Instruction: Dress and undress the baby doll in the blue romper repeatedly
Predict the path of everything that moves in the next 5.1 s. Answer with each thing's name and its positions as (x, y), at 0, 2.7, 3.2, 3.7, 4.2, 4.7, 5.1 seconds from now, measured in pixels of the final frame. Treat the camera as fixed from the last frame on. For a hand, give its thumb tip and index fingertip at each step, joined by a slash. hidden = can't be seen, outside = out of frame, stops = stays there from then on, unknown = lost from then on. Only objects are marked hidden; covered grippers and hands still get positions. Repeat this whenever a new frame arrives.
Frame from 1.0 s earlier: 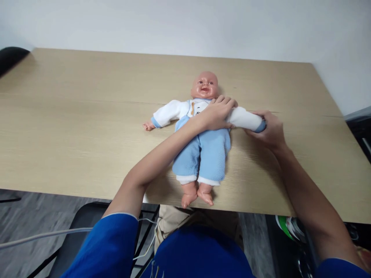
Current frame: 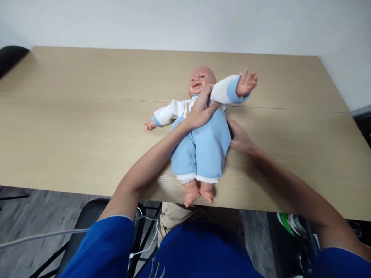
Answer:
baby doll in white top: (203, 128) hidden hidden (190, 106) (200, 113) (206, 123) (207, 125)
blue elephant romper: (202, 139) hidden hidden (186, 122) (196, 131) (204, 137) (205, 139)
right hand: (217, 137)/(217, 122) (191, 120)/(192, 119) (221, 133)/(221, 131) (232, 140)/(245, 146) (230, 141)/(242, 146) (240, 129)/(240, 125) (262, 116)/(251, 118)

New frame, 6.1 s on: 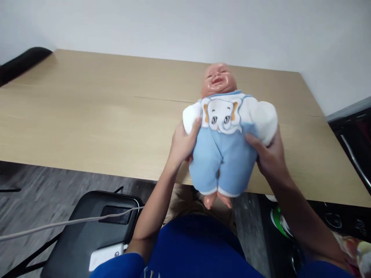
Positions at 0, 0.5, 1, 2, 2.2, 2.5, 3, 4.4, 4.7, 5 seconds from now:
baby doll in white top: (223, 131) (220, 235) (192, 229) (199, 227) (198, 227) (197, 227) (191, 223) (195, 239) (196, 239) (193, 235)
blue elephant romper: (223, 145) (222, 216) (216, 212) (220, 219) (220, 218) (219, 215) (213, 223) (225, 224) stops
right hand: (242, 136)/(256, 119) (252, 257)/(240, 215) (198, 259)/(187, 237) (214, 257)/(207, 260) (219, 256)/(211, 258) (214, 248)/(218, 258) (217, 233)/(214, 220) (203, 192)/(209, 193) (213, 193)/(217, 195) (222, 193)/(229, 196)

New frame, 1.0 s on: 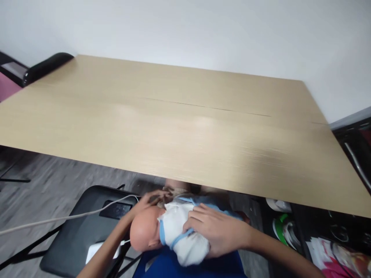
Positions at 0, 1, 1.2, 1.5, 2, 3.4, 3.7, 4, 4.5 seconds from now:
baby doll in white top: (188, 228) (195, 226) (195, 225) (194, 226) (188, 220) (191, 237) (192, 238) (190, 234) (190, 231)
blue elephant romper: (213, 212) (218, 219) (217, 219) (216, 217) (210, 223) (222, 228) (224, 229) (223, 226) (219, 222)
left hand: (163, 194)/(166, 195) (182, 239)/(188, 225) (177, 234)/(182, 225) (171, 262)/(186, 224) outside/(176, 241) (179, 223)/(173, 217) (178, 221)/(174, 218) (176, 221)/(172, 219) (177, 215)/(177, 214)
right hand: (193, 258)/(183, 235) (209, 258)/(201, 260) (214, 256)/(206, 257) (210, 249)/(213, 259) (214, 234)/(211, 221) (202, 194)/(208, 195) (212, 195)/(216, 197) (222, 196)/(229, 200) (234, 222)/(235, 224)

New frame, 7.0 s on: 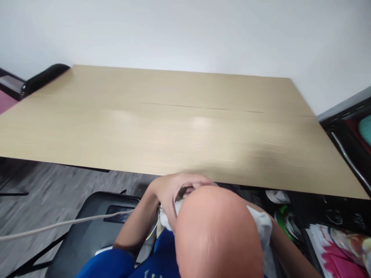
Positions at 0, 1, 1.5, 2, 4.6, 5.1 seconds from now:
baby doll in white top: (217, 232) (209, 177) (206, 154) (204, 139) hidden (200, 115)

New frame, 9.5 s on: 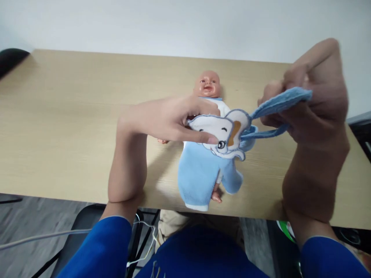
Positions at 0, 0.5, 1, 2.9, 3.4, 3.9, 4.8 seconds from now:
blue elephant romper: (210, 158) (209, 149) (216, 145) (228, 128) (249, 115) (226, 156) (206, 155)
left hand: (217, 143)/(212, 140) (235, 122)/(231, 122) (215, 141)/(217, 124) unknown
right hand: (276, 101)/(290, 90) (246, 141)/(239, 115) (236, 141)/(235, 129) (230, 132)/(214, 131) (234, 148)/(236, 120) (213, 166)/(214, 145) (207, 161)/(209, 151)

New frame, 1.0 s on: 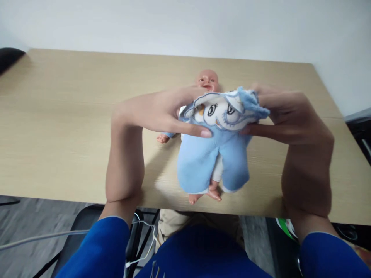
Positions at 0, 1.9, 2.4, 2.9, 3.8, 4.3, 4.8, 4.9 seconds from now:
blue elephant romper: (216, 143) (227, 126) (249, 115) (226, 158) (205, 155) (203, 177) (202, 170) (203, 169)
right hand: (235, 139)/(234, 127) (229, 130)/(213, 130) (233, 145)/(235, 117) (212, 164)/(214, 144) (206, 160)/(208, 149) (204, 181)/(207, 175) (203, 177)/(203, 165) (203, 176)/(202, 163)

